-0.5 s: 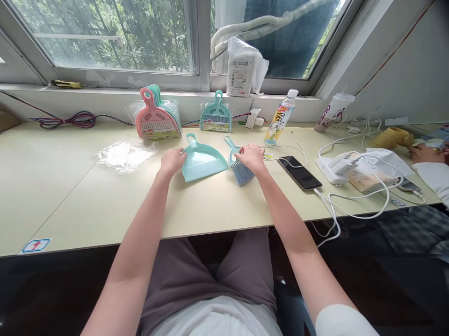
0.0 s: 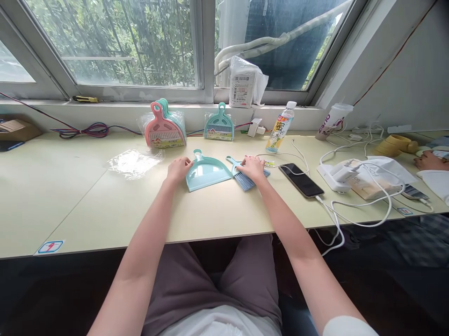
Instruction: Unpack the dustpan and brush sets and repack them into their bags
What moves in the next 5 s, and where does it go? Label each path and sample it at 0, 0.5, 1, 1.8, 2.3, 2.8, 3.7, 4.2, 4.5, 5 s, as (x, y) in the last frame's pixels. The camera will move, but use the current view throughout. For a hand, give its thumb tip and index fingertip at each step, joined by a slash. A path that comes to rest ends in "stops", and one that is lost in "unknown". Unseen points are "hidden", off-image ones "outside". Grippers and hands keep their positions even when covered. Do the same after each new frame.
mint green dustpan: (206, 174) (208, 176) (207, 176) (207, 176) (205, 173) (215, 171) (231, 181) (232, 181) (230, 175) (219, 164)
mint green hand brush: (242, 175) (242, 175) (242, 178) (243, 177) (242, 178) (237, 172) (232, 179) (232, 179) (231, 175) (219, 163)
left hand: (193, 162)/(191, 166) (195, 164)/(193, 169) (194, 160)/(191, 168) (185, 158)/(185, 166) (191, 163)/(188, 169) (202, 167)/(200, 173) (207, 172)/(215, 172) (207, 173)/(212, 175) (215, 167)/(213, 152) (209, 165)/(213, 161)
right hand: (239, 167)/(243, 166) (238, 164)/(241, 165) (238, 166)/(240, 167) (249, 158)/(248, 160) (237, 169)/(241, 170) (233, 163)/(236, 163) (222, 173)/(224, 172) (223, 175)/(225, 173) (224, 167)/(226, 165) (237, 157)/(235, 152)

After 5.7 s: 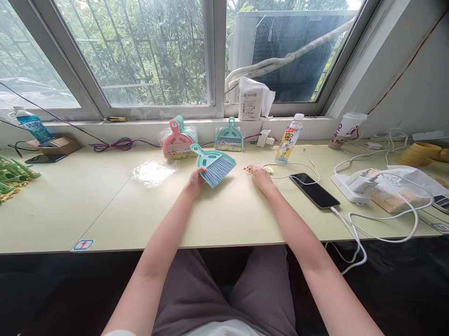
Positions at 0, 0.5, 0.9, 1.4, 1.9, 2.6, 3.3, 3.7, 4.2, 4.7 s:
mint green dustpan: (214, 166) (217, 168) (221, 166) (218, 167) (225, 165) (224, 166) (226, 167) (231, 164) (234, 168) (229, 175)
mint green hand brush: (214, 165) (217, 167) (221, 164) (217, 165) (224, 163) (222, 164) (225, 165) (230, 162) (232, 167) (228, 173)
colorful paper label: (258, 170) (259, 163) (224, 167) (222, 170) (229, 170) (231, 170) (231, 172) (235, 169) (236, 170) (234, 175)
clear plastic bag: (154, 173) (154, 173) (154, 173) (154, 173) (154, 173) (154, 173) (152, 174) (188, 166) (197, 171) (193, 171)
left hand: (206, 170)/(208, 167) (211, 173)/(211, 167) (214, 165)/(217, 165) (213, 173)/(215, 167) (218, 174)/(219, 166) (217, 173)/(218, 165) (183, 169)/(177, 160) (202, 176)/(210, 176) (207, 178)/(211, 178) (203, 178)/(207, 175)
right hand: (257, 175)/(249, 168) (257, 162)/(253, 159) (228, 176)/(219, 170) (226, 177)/(219, 171) (234, 168)/(236, 166) (231, 169)/(231, 168) (234, 170)/(235, 168) (237, 168)/(240, 166) (241, 171)/(242, 167) (238, 175)/(238, 172)

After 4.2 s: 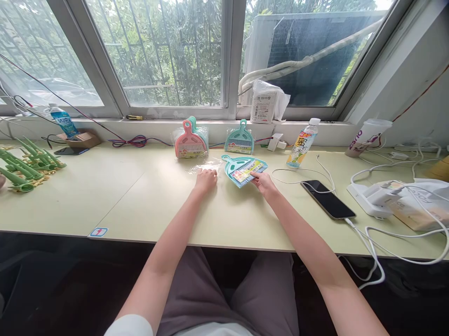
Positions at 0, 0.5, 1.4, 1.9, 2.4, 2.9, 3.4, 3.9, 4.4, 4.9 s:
mint green dustpan: (243, 170) (238, 176) (235, 175) (232, 178) (240, 169) (234, 174) (235, 163) (237, 160) (241, 156) (241, 156)
mint green hand brush: (241, 169) (236, 174) (234, 174) (231, 177) (238, 167) (234, 172) (235, 161) (236, 159) (240, 155) (240, 155)
colorful paper label: (248, 171) (244, 176) (241, 176) (238, 179) (245, 170) (238, 175) (240, 168) (241, 167) (248, 166) (246, 166)
clear plastic bag: (207, 170) (202, 170) (194, 173) (194, 172) (205, 159) (216, 159) (220, 147) (227, 148) (231, 149) (233, 147)
left hand: (216, 178)/(219, 178) (212, 178)/(216, 175) (208, 176)/(212, 166) (204, 176)/(210, 165) (207, 173)/(216, 159) (219, 172)/(228, 161) (217, 157)/(216, 154) (229, 166)/(232, 161) (237, 172)/(239, 166) (233, 171)/(223, 159)
right hand: (250, 173)/(251, 170) (246, 177)/(247, 174) (244, 176)/(244, 173) (241, 178)/(241, 174) (247, 170)/(248, 168) (239, 174)/(240, 171) (242, 169)/(243, 168) (243, 168)/(246, 166) (248, 166)/(252, 162) (247, 167)/(251, 163)

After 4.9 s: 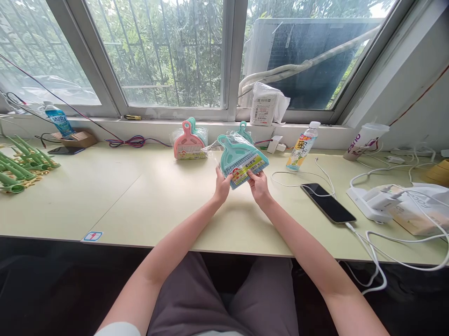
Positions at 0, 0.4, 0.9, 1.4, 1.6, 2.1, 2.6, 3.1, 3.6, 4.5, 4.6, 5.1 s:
mint green hand brush: (241, 158) (245, 157) (250, 156) (243, 156) (246, 156) (245, 157) (245, 157) (248, 157) (249, 157) (250, 157) (249, 156) (242, 160)
clear plastic bag: (235, 149) (241, 147) (245, 147) (239, 147) (241, 147) (240, 148) (241, 149) (244, 148) (245, 149) (245, 150) (245, 149) (238, 153)
left hand: (233, 173)/(223, 161) (235, 175)/(226, 158) (239, 180)/(230, 161) (235, 173)/(221, 156) (236, 173)/(220, 155) (236, 177)/(245, 169) (237, 177)/(244, 176) (236, 178)/(248, 169) (234, 176)/(240, 167) (234, 176)/(241, 169) (234, 174)/(240, 169) (232, 174)/(238, 173)
right hand: (248, 169)/(251, 166) (255, 165)/(256, 162) (265, 158)/(259, 159) (252, 166)/(253, 163) (254, 166)/(255, 164) (252, 167)/(253, 165) (252, 167)/(254, 166) (254, 166)/(256, 165) (256, 166)/(258, 165) (256, 166)/(258, 164) (255, 166)/(257, 165) (249, 168)/(251, 166)

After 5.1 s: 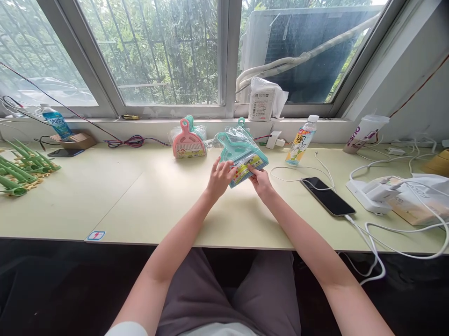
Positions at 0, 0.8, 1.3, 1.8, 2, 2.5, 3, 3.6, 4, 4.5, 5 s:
mint green dustpan: (241, 157) (245, 156) (239, 157) (228, 168) (228, 167) (233, 162) (246, 155) (245, 157) (237, 157) (225, 157) (230, 159)
mint green hand brush: (241, 156) (244, 155) (239, 156) (227, 165) (227, 164) (232, 160) (245, 154) (244, 156) (236, 156) (225, 156) (230, 158)
colorful paper label: (246, 166) (250, 164) (248, 164) (242, 167) (243, 167) (244, 167) (249, 166) (248, 167) (239, 166) (228, 163) (233, 166)
clear plastic bag: (236, 149) (240, 149) (235, 151) (224, 162) (225, 162) (231, 157) (244, 154) (244, 158) (237, 157) (226, 160) (231, 162)
left hand: (231, 170)/(237, 169) (239, 176)/(244, 164) (241, 175)/(242, 168) (237, 175)/(241, 163) (238, 177)/(245, 166) (236, 173)/(243, 163) (236, 165)/(237, 161) (238, 169)/(240, 163) (229, 166)/(228, 159) (216, 163)/(220, 162) (221, 165)/(223, 163)
right hand: (248, 164)/(250, 162) (251, 163)/(253, 161) (246, 165)/(248, 164) (236, 172)/(239, 170) (237, 171)/(239, 171) (241, 168)/(242, 167) (252, 162)/(253, 160) (251, 163)/(253, 160) (251, 160)/(246, 165) (242, 171)/(251, 160) (256, 169)/(258, 161)

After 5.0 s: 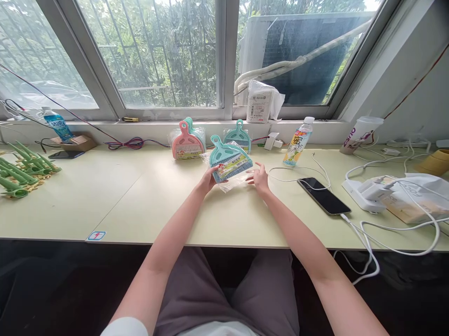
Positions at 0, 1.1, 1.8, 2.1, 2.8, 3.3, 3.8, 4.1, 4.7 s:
mint green dustpan: (229, 161) (229, 166) (230, 166) (234, 169) (239, 158) (218, 160) (187, 152) (185, 147) (185, 146)
mint green hand brush: (229, 160) (229, 165) (230, 165) (234, 168) (239, 157) (218, 159) (187, 151) (185, 146) (185, 145)
colorful paper label: (232, 167) (234, 171) (235, 171) (235, 176) (239, 166) (217, 168) (188, 159) (185, 153) (186, 152)
clear plastic bag: (229, 163) (230, 167) (231, 167) (234, 169) (239, 159) (218, 160) (187, 152) (185, 147) (185, 146)
left hand: (220, 166)/(221, 164) (224, 175)/(225, 171) (229, 183)/(228, 169) (229, 184)/(228, 166) (223, 169)/(223, 164) (202, 168)/(202, 163) (175, 163)/(173, 160) (174, 156)/(170, 154) (177, 159)/(172, 155)
right hand: (254, 170)/(256, 162) (248, 169)/(247, 171) (247, 169)/(249, 165) unknown

